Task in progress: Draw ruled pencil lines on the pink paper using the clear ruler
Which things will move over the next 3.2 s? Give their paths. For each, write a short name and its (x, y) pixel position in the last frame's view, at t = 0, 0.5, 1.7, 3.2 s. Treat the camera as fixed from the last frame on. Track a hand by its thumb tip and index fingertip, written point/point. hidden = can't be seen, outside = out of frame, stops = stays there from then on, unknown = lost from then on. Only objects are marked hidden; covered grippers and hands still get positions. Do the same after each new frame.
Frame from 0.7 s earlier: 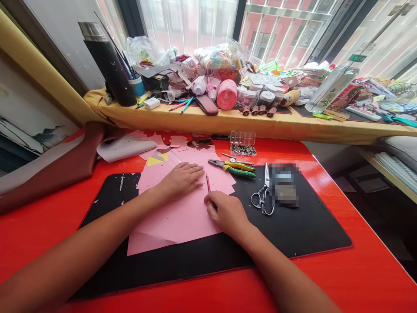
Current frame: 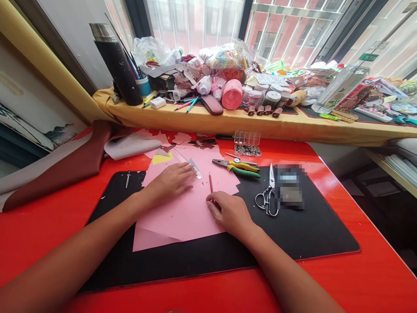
red pencil: (212, 188) (211, 188) (220, 185) (218, 188)
left hand: (192, 185)/(196, 173) (189, 198)/(194, 181) (160, 200)/(169, 195) (175, 189)/(176, 182)
right hand: (211, 203)/(207, 201) (211, 202)/(207, 201) (219, 191)/(216, 191) (218, 193)/(213, 194)

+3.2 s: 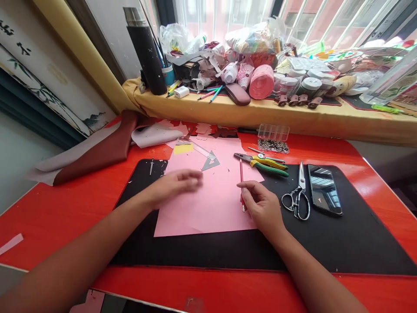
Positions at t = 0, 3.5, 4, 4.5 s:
right hand: (242, 188)/(237, 188) (230, 192)/(224, 191) (232, 192)/(226, 192) (233, 194)/(227, 194)

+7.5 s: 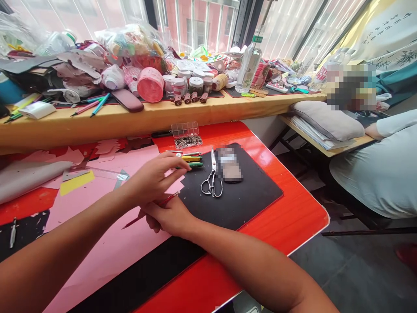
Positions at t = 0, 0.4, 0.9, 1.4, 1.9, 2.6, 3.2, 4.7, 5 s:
left hand: (186, 169)/(188, 171) (217, 160)/(219, 164) (220, 159)/(220, 163) (220, 160)/(220, 164) (228, 160)/(229, 159) (216, 162)/(218, 164) (220, 162)/(220, 165) (112, 201)/(119, 195) (105, 236)/(119, 227)
right hand: (135, 202)/(140, 219) (130, 211)/(135, 224) (127, 217)/(134, 226) (128, 221)/(133, 227) (126, 226)/(137, 229) (125, 225)/(133, 229) (133, 224)/(134, 227) (128, 220)/(133, 228) (131, 218)/(137, 225)

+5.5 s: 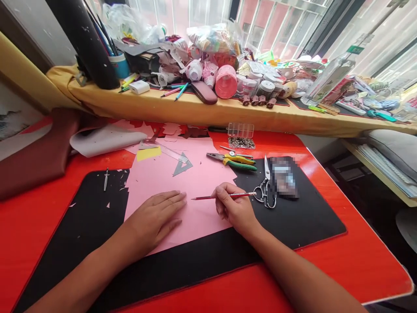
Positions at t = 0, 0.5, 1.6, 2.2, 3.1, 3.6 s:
red pencil: (223, 197) (225, 196) (234, 196) (234, 198) (230, 199) (228, 201)
left hand: (179, 218)/(189, 202) (180, 215)/(187, 193) (172, 200)/(175, 194) (180, 146)/(179, 146) (177, 165)/(179, 157) (176, 160)/(172, 157)
right hand: (215, 186)/(214, 201) (218, 182)/(215, 199) (218, 183)/(213, 197) (217, 185)/(211, 200) (210, 190)/(208, 204) (207, 192)/(205, 204)

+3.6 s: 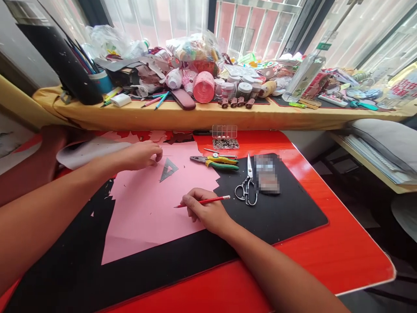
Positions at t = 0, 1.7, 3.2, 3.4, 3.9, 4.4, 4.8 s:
clear straight ruler: (150, 156) (151, 212) (138, 218) stops
grey triangular set square: (169, 170) (169, 170) (161, 155) stops
left hand: (159, 165)/(156, 163) (133, 232)/(152, 208) (163, 177)/(167, 169) (161, 181)/(168, 175) (168, 171)/(175, 171) (182, 173)/(183, 165) (162, 174)/(168, 178)

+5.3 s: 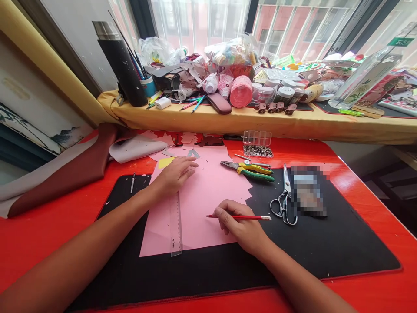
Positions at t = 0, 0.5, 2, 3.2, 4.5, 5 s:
red pencil: (238, 217) (237, 215) (236, 214) (236, 214) (239, 207) (193, 199)
clear straight ruler: (175, 217) (174, 217) (158, 205) (157, 204) (154, 198) (150, 197)
left hand: (192, 170)/(197, 168) (169, 211)/(179, 195) (179, 211)/(187, 199) (174, 198)/(179, 185) (163, 227)/(174, 206) (158, 236)/(168, 211)
right hand: (212, 208)/(218, 222) (213, 205)/(216, 218) (212, 202)/(215, 216) (212, 204)/(215, 218) (220, 192)/(222, 204) (173, 186)/(178, 201)

